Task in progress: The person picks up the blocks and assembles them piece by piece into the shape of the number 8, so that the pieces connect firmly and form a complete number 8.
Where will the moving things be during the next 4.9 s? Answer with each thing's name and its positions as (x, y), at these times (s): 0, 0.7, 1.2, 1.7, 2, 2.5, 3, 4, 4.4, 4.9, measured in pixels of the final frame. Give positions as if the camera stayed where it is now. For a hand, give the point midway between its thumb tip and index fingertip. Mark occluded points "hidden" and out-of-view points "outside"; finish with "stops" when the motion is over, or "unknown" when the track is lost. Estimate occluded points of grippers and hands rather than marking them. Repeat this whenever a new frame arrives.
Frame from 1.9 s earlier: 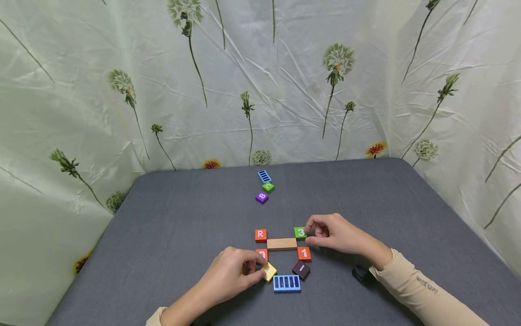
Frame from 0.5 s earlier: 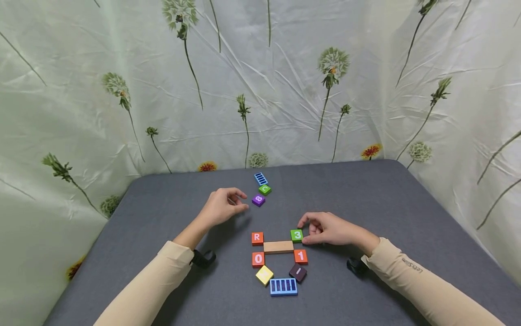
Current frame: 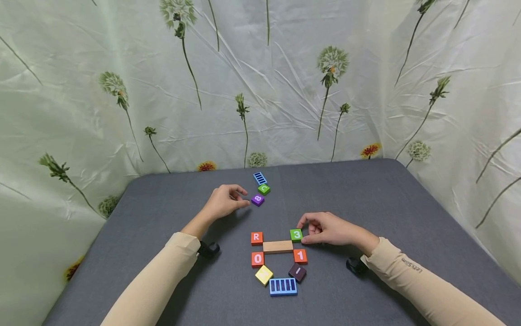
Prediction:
purple square block marked 8: (258, 199) (258, 199) (257, 200) (258, 199) (258, 199) (261, 204) (261, 207) (260, 223) stops
left hand: (245, 200) (250, 200) (253, 201) (255, 201) (256, 201) (256, 205) (256, 209) (255, 222) stops

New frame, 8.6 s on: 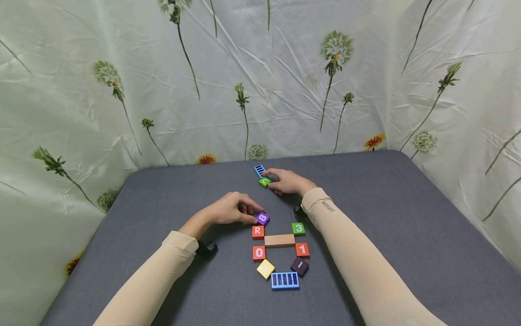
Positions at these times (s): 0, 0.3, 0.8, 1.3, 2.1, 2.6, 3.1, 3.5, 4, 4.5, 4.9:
green square block marked C: (265, 182) (265, 182) (265, 183) (268, 186) (272, 192) (272, 193) (280, 195) (286, 203) (288, 212) (289, 216) (290, 216)
right hand: (262, 181) (263, 181) (264, 183) (266, 186) (270, 192) (272, 192) (279, 195) (284, 202) (286, 212) (287, 216) (289, 217)

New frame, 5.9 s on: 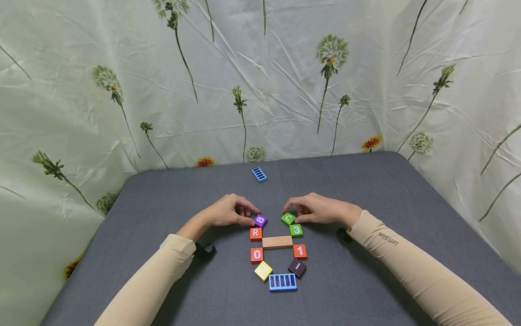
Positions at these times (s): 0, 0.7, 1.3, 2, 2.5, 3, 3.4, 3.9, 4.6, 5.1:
right hand: (287, 219) (288, 218) (289, 205) (268, 180) (263, 177) (269, 184) (279, 205) (286, 214) (296, 219) (299, 230)

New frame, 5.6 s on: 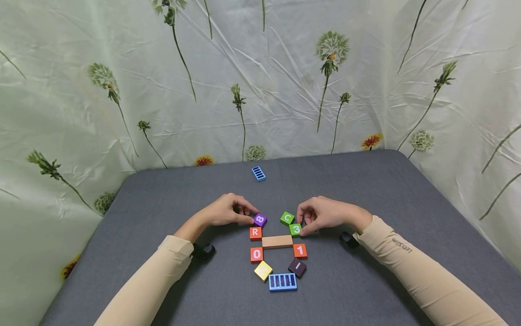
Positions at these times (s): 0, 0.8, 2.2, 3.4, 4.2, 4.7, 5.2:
blue rectangular block with dark stripes: (258, 173) (258, 173) (258, 173) (258, 173) (258, 173) (260, 175) (267, 178)
right hand: (299, 231) (299, 231) (285, 209) (262, 176) (259, 178) (263, 180) (272, 182)

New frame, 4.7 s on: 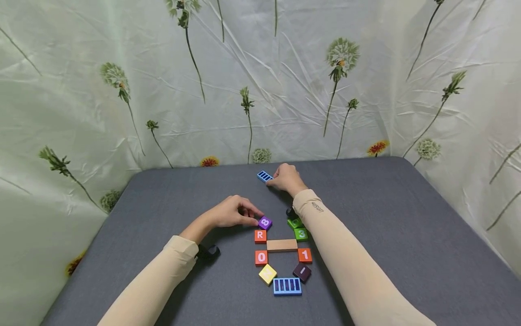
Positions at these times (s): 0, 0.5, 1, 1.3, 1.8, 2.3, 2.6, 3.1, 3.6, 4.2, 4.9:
blue rectangular block with dark stripes: (265, 177) (273, 181) (278, 192) (281, 202) (280, 211) stops
right hand: (268, 183) (277, 185) (284, 195) (287, 203) (288, 212) (286, 212) (286, 214) (285, 215) (298, 218) stops

